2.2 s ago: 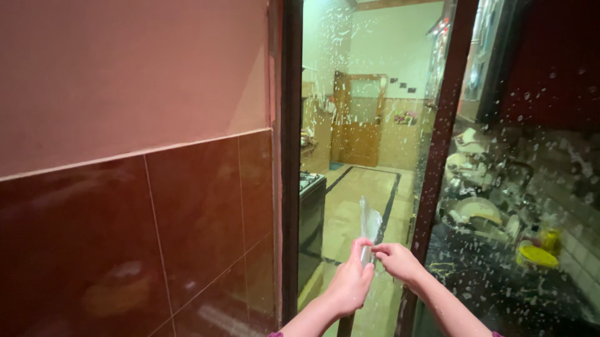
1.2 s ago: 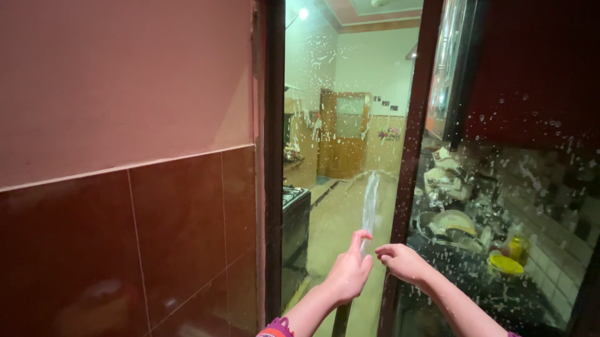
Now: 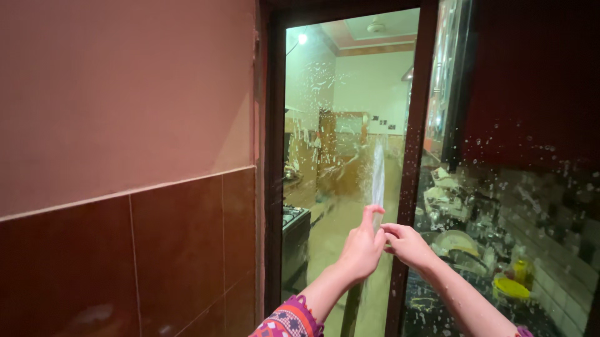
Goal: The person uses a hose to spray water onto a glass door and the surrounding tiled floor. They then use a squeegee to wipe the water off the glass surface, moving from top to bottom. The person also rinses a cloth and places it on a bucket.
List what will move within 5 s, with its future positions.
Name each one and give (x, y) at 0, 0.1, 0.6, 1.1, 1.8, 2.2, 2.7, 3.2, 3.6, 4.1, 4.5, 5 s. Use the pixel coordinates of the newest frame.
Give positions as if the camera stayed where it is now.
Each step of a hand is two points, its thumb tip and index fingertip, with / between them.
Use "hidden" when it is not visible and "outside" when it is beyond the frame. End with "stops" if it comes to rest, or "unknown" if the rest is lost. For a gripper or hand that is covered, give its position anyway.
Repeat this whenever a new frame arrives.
grey water hose: (353, 300) (356, 291) (346, 288) (327, 298) (334, 321) (341, 329) (331, 321) (330, 302) (341, 293) (341, 286) (340, 305) (328, 321)
left hand: (381, 231)/(378, 210) (383, 220)/(380, 200) (361, 219)/(357, 200) (340, 234)/(335, 215) (356, 266)/(345, 246) (366, 264)/(356, 247) (352, 258)/(349, 241) (353, 231)/(348, 214) (366, 217)/(360, 201) (367, 213)/(362, 197) (364, 238)/(360, 222) (340, 248)/(334, 233)
right hand: (383, 234)/(375, 232) (385, 231)/(376, 231) (381, 228)/(372, 223) (376, 236)/(367, 232) (352, 237)/(346, 235) (358, 232)/(354, 233) (355, 249)/(348, 250) (352, 255)/(345, 260) (377, 254)/(373, 251) (381, 256)/(376, 252) (373, 261)/(368, 257) (367, 272)/(361, 268)

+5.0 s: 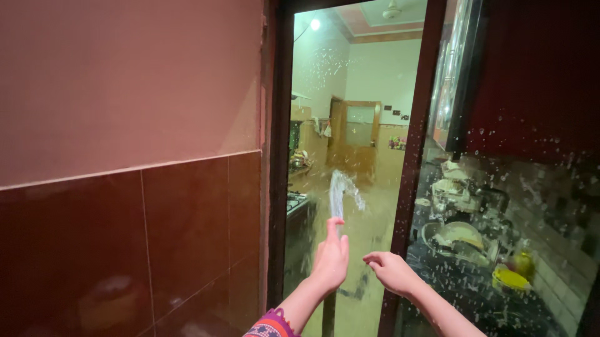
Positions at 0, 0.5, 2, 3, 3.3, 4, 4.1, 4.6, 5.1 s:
grey water hose: (330, 307) (322, 324) outside (333, 321) (332, 321) (346, 307) (343, 302) (322, 305) (304, 302)
left hand: (344, 238)/(339, 223) (335, 259)/(330, 245) (332, 280)/(323, 269) (320, 231)/(323, 242) (335, 230)/(329, 234) (339, 207)/(349, 225) (337, 202)/(354, 221) (322, 197)/(323, 216) (306, 200)/(313, 221)
right hand: (371, 263)/(366, 259) (367, 269)/(361, 264) (318, 234)/(317, 241) (335, 286)/(321, 302) (329, 295)/(312, 306) (344, 247)/(332, 264) (342, 238)/(332, 257) (321, 239)/(310, 253) (313, 245)/(316, 262)

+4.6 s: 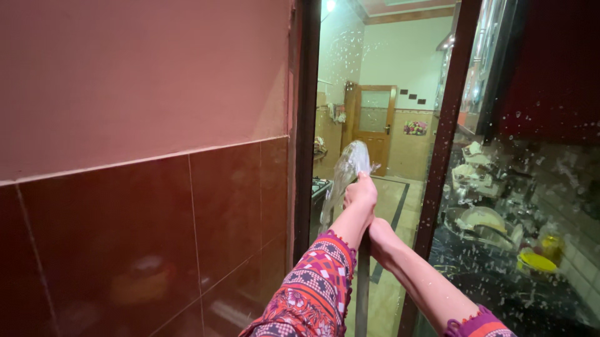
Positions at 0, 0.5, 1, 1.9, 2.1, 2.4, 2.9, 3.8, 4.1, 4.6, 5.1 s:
grey water hose: (364, 271) (347, 268) (350, 248) (340, 215) (333, 217) (324, 217) (324, 225) (334, 220) (338, 216) (352, 217) (354, 219)
left hand: (360, 171)/(358, 191) (345, 173)/(349, 195) (351, 161)/(361, 187) (331, 133)/(340, 155) (322, 139)/(329, 161) (309, 151)/(314, 170) (315, 156)/(319, 177) (326, 140)/(333, 163) (335, 137)/(342, 161) (355, 137)/(360, 162) (358, 128)/(365, 154)
right hand: (362, 210)/(352, 223) (356, 215)/(361, 230) (370, 199)/(364, 205) (382, 180)/(375, 184) (377, 180)/(371, 184) (365, 180)/(359, 183) (362, 174)/(354, 174) (372, 168)/(364, 165) (376, 163)/(366, 160) (381, 145)/(374, 141) (398, 122)/(403, 105)

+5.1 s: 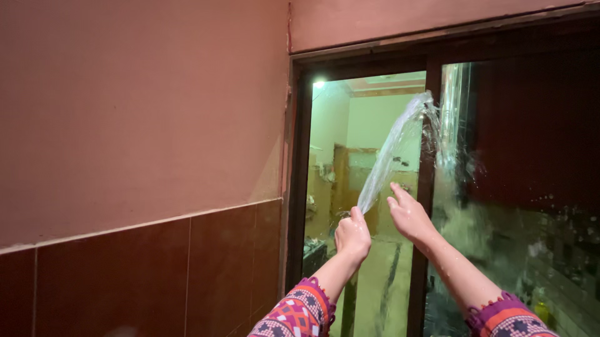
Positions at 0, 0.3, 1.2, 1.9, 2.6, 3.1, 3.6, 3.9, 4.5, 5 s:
grey water hose: (351, 295) (344, 285) (331, 289) outside outside outside outside outside outside outside
left hand: (353, 206)/(360, 228) (344, 198)/(350, 219) (323, 220)/(328, 239) (397, 268)/(404, 291) (438, 294)/(444, 318) (453, 314)/outside (445, 313)/outside (427, 306)/(431, 328) (423, 308)/outside (475, 331)/outside
right hand: (390, 199)/(394, 182) (388, 217)/(391, 190) (387, 243)/(385, 218) (440, 292)/(440, 265) outside/(499, 316) outside outside outside/(521, 330) outside/(486, 329) (510, 330)/(507, 329)

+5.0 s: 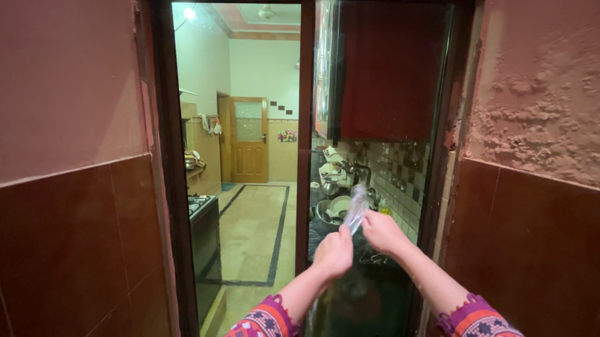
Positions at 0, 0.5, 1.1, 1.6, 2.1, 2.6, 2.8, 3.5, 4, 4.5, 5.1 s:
grey water hose: (321, 309) (334, 302) (307, 260) (294, 214) (302, 197) (326, 219) (330, 220) (331, 209) (306, 205) (292, 216) (266, 246)
left hand: (343, 225)/(346, 248) (353, 225)/(356, 249) (307, 192)/(313, 210) (290, 186)/(298, 200) (298, 168)/(306, 182) (324, 154)/(332, 172) (331, 148)/(339, 169) (328, 131)/(337, 149) (294, 133)/(304, 150) (281, 161)/(288, 179) (258, 188)/(267, 206)
right hand: (364, 218)/(362, 219) (366, 201)/(368, 203) (362, 221)/(356, 206) (352, 204)/(336, 179) (356, 177)/(340, 147) (383, 138)/(372, 108) (391, 139)/(378, 107) (401, 136)/(387, 106) (382, 138)/(371, 112) (365, 146)/(350, 120) (348, 174)/(327, 146)

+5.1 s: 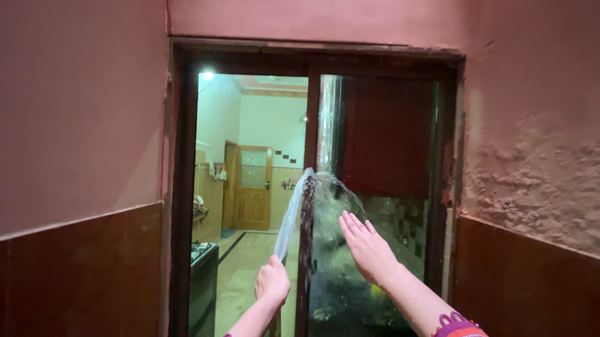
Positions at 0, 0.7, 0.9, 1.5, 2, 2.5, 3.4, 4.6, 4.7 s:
grey water hose: (275, 321) (248, 321) (245, 320) (214, 325) outside outside outside outside outside
left hand: (271, 255)/(278, 274) (251, 238)/(256, 254) (248, 233)/(255, 251) (206, 234)/(212, 248) (176, 270)/(181, 289) (196, 283)/(201, 300) (221, 290)/(217, 308) (244, 293)/(253, 313) (240, 294)/(249, 314)
right hand: (364, 248)/(343, 218) (320, 225)/(306, 195) (313, 222)/(299, 192) (305, 239)/(290, 212) (293, 259)/(276, 233) (272, 277)/(259, 252) (238, 320)/outside (246, 332)/(261, 309) (245, 336)/(260, 309)

